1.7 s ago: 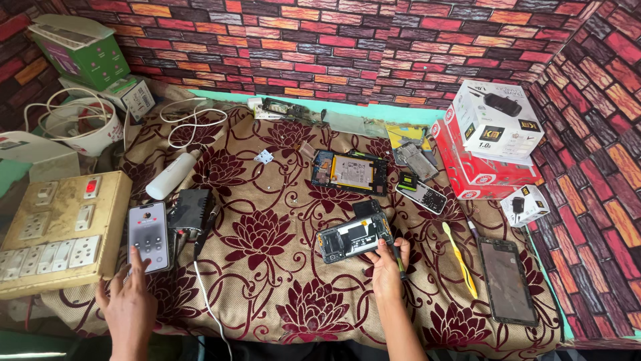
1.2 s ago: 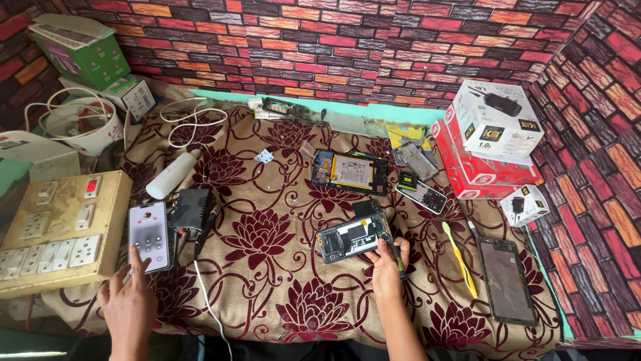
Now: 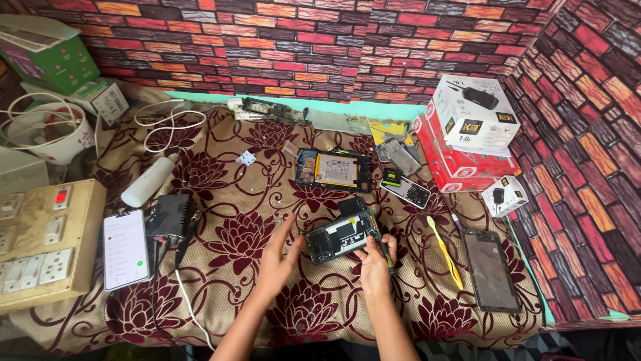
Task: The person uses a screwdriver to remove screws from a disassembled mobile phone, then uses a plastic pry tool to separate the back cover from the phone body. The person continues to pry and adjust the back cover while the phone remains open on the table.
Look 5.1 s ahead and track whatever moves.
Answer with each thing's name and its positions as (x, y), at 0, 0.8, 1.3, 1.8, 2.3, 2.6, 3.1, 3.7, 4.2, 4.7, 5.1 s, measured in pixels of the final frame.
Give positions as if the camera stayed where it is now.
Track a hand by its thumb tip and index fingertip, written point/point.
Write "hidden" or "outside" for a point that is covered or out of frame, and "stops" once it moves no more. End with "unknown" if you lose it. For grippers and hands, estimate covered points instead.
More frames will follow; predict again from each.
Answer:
opened black smartphone body with yellow tab: (342, 238) (341, 234) (335, 225) stops
green and black screwdriver: (388, 259) (387, 255) (348, 262) (337, 261) (338, 261) (339, 261) (336, 259) (339, 260) (329, 248) (321, 252) (346, 253)
left hand: (299, 241)/(291, 214) (329, 240)/(335, 226) (326, 241)/(331, 219) (327, 241)/(333, 220) (326, 241)/(333, 220) (327, 241)/(333, 220) (327, 240)/(332, 219) (326, 242)/(332, 220) (328, 240)/(332, 219) (328, 240)/(330, 229) (325, 242)/(332, 218)
right hand: (370, 238)/(381, 239) (371, 232)/(381, 234) (334, 239)/(339, 234) (325, 242)/(326, 239) (326, 242)/(327, 239) (326, 242)/(327, 241) (323, 244)/(324, 243) (327, 240)/(327, 237) (323, 236)/(323, 226) (327, 228)/(328, 224) (334, 234)/(335, 234)

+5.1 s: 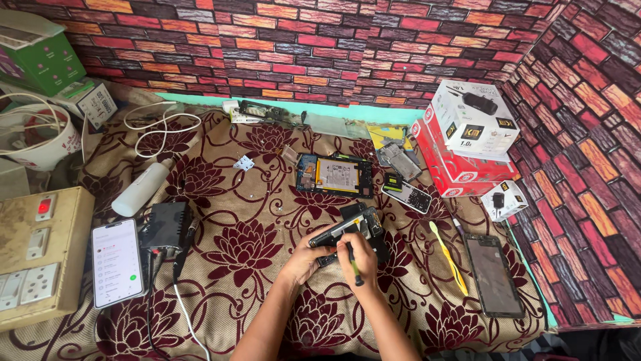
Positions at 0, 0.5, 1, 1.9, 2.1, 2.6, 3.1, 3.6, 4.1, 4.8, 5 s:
green and black screwdriver: (354, 263) (331, 266) (336, 259) (349, 264) (349, 264) (351, 264) (352, 264) (348, 265) (353, 264) (341, 271) (350, 269)
right hand: (341, 243)/(342, 244) (338, 240)/(327, 230) (323, 244)/(329, 238) (332, 249)/(335, 247) (332, 250)/(333, 247) (334, 249)/(335, 247) (335, 248)/(336, 245) (331, 251)/(332, 248) (339, 246)/(341, 244) (330, 252)/(333, 250) (336, 249)/(340, 246)

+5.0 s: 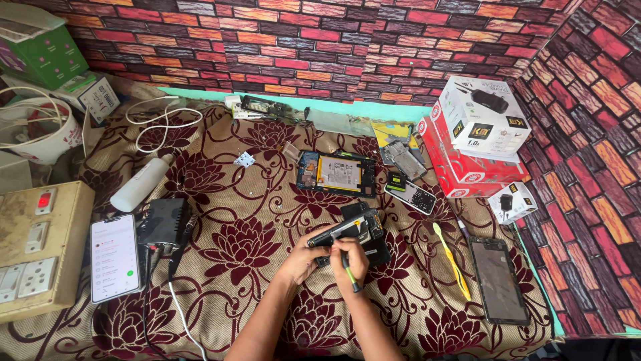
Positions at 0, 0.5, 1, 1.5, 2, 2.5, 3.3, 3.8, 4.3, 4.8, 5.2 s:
opened black smartphone body with yellow tab: (345, 236) (344, 237) (345, 237) (345, 236) (345, 237) (344, 235) (341, 248) (335, 256) (334, 260) stops
green and black screwdriver: (348, 269) (337, 274) (335, 276) (352, 267) (362, 261) (365, 259) (390, 235) (371, 268) (356, 271) (357, 263) (359, 262)
right hand: (334, 248)/(338, 246) (324, 251)/(327, 253) (319, 253)/(323, 253) (340, 244)/(341, 243) (352, 239)/(354, 239) (356, 238)/(359, 237) (372, 221)/(373, 222) (361, 241)/(363, 235) (338, 255)/(339, 252) (341, 248)/(342, 245) (342, 246)/(344, 243)

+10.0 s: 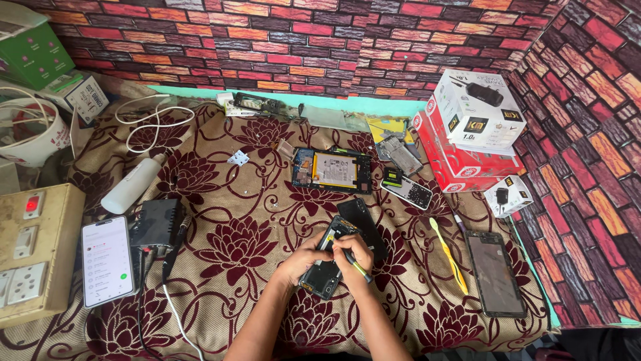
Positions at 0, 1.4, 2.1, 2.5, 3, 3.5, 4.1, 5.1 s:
green and black screwdriver: (354, 262) (355, 259) (354, 259) (354, 259) (355, 260) (357, 259) (351, 252) (377, 238)
right hand: (336, 247)/(337, 245) (336, 244)/(338, 242) (336, 244)/(338, 242) (336, 244)/(338, 242) (336, 244)/(338, 243) (340, 244)/(343, 237) (337, 235)/(340, 229) (365, 216)/(369, 213)

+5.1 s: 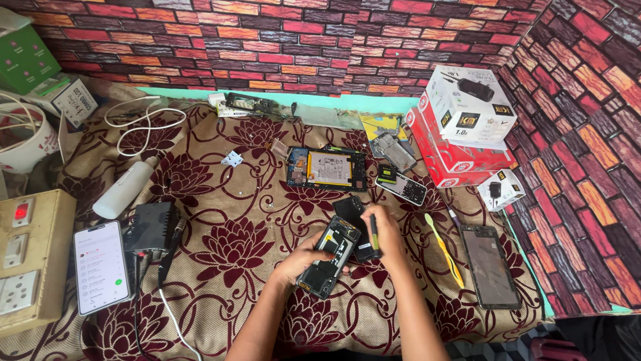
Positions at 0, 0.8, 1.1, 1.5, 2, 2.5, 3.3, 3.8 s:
green and black screwdriver: (375, 236) (375, 248) (357, 257) (353, 250) stops
right hand: (362, 215)/(366, 212) (357, 225)/(355, 221) (335, 237)/(337, 242) (331, 238)/(332, 231) (332, 241)/(330, 238) (334, 238)/(331, 234) stops

